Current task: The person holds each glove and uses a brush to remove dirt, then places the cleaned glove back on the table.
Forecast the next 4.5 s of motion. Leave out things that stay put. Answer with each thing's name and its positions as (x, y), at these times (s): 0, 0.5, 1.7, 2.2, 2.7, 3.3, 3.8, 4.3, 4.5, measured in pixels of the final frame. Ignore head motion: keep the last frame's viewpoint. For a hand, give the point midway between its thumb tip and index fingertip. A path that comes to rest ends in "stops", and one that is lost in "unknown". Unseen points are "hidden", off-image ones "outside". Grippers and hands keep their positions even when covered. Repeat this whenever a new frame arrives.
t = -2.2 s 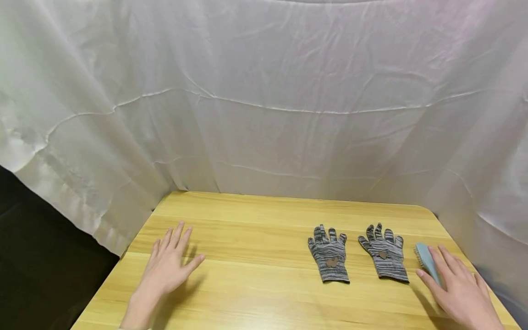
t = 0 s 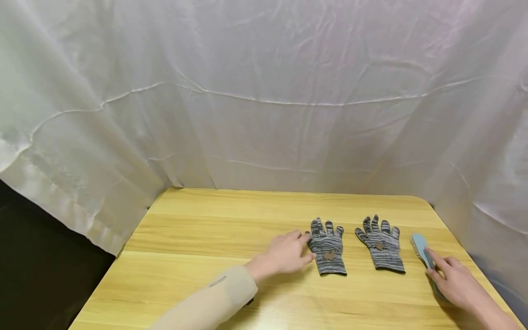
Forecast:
grey striped knit glove: (328, 248) (329, 248) (325, 245) (322, 245) (319, 244) (314, 242) (308, 236) (294, 228) (287, 224)
light blue brush: (427, 259) (427, 258) (427, 258) (427, 257) (430, 257) (432, 258) (428, 254) (403, 232) (379, 224)
left hand: (315, 244) (327, 249) (322, 250) (318, 249) (316, 245) (312, 243) (306, 237) (293, 225) (286, 222)
right hand: (428, 257) (429, 259) (429, 259) (431, 259) (432, 256) (432, 255) (430, 249) (406, 232) (385, 225)

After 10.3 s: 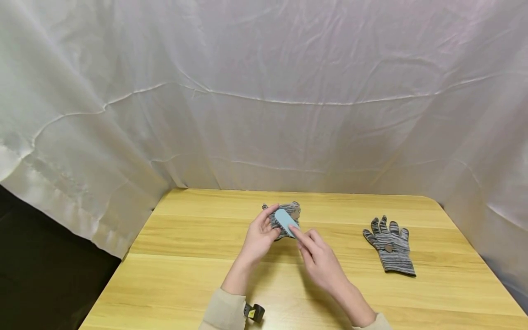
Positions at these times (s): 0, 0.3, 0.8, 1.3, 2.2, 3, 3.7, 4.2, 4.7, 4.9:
light blue brush: (293, 229) (293, 229) (297, 228) (300, 227) (311, 220) (294, 230) (295, 230) (298, 228) stops
right hand: (297, 236) (298, 235) (301, 232) (303, 230) (313, 225) (297, 236) (298, 236) (301, 234) stops

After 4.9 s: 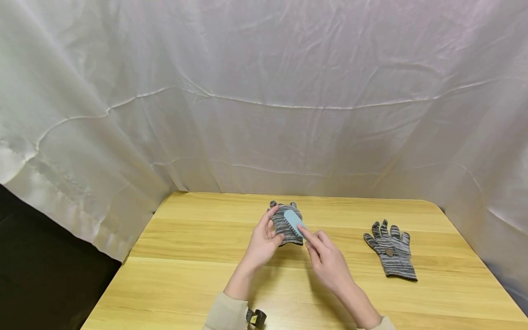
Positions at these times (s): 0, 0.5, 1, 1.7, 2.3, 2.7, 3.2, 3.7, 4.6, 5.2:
light blue brush: (301, 231) (303, 230) (305, 229) (313, 224) (296, 232) (295, 233) (297, 232) (300, 231) (304, 230) (306, 229)
right hand: (305, 235) (306, 234) (308, 233) (314, 229) (299, 238) (299, 239) (301, 238) (303, 236) (307, 234) (308, 233)

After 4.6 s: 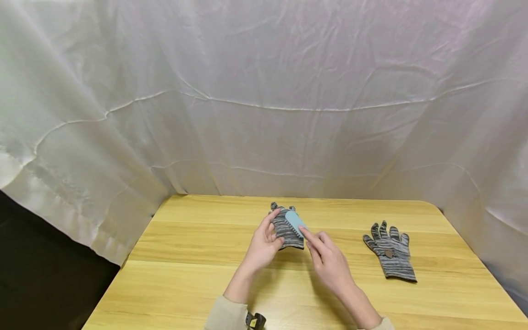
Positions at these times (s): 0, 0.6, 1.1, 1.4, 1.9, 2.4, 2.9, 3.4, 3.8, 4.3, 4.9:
grey striped knit glove: (286, 226) (286, 226) (286, 226) (285, 225) (286, 226) (288, 227) (291, 230) (293, 232) (295, 232) (301, 228) (301, 225)
light blue brush: (303, 232) (305, 231) (312, 228) (317, 227) (319, 224) (307, 229) (306, 230) (305, 231) (310, 229) (320, 227) (321, 224)
left hand: (282, 224) (283, 224) (281, 223) (281, 222) (282, 222) (284, 223) (287, 224) (290, 227) (288, 228) (289, 224) (302, 232)
right hand: (306, 236) (307, 235) (314, 231) (319, 230) (314, 234) (297, 245) (297, 250) (300, 249) (306, 243) (318, 234) (318, 232)

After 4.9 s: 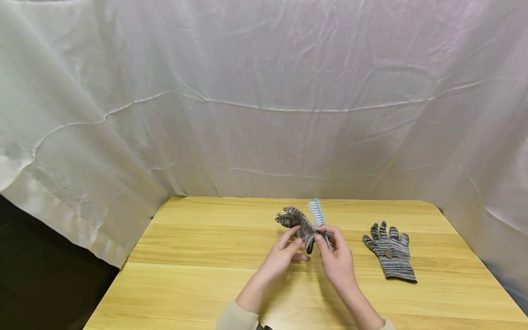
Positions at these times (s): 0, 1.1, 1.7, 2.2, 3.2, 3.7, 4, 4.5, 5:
grey striped knit glove: (300, 225) (295, 228) (295, 227) (291, 224) (286, 218) stops
light blue brush: (321, 225) (317, 229) (316, 230) (315, 230) (301, 234) (297, 238) (297, 238) (300, 237) (302, 235)
left hand: (302, 233) (293, 227) (292, 228) (290, 227) (285, 225) stops
right hand: (318, 233) (314, 236) (313, 237) (314, 234) (304, 238) (300, 242) (300, 242) (302, 241) (304, 239)

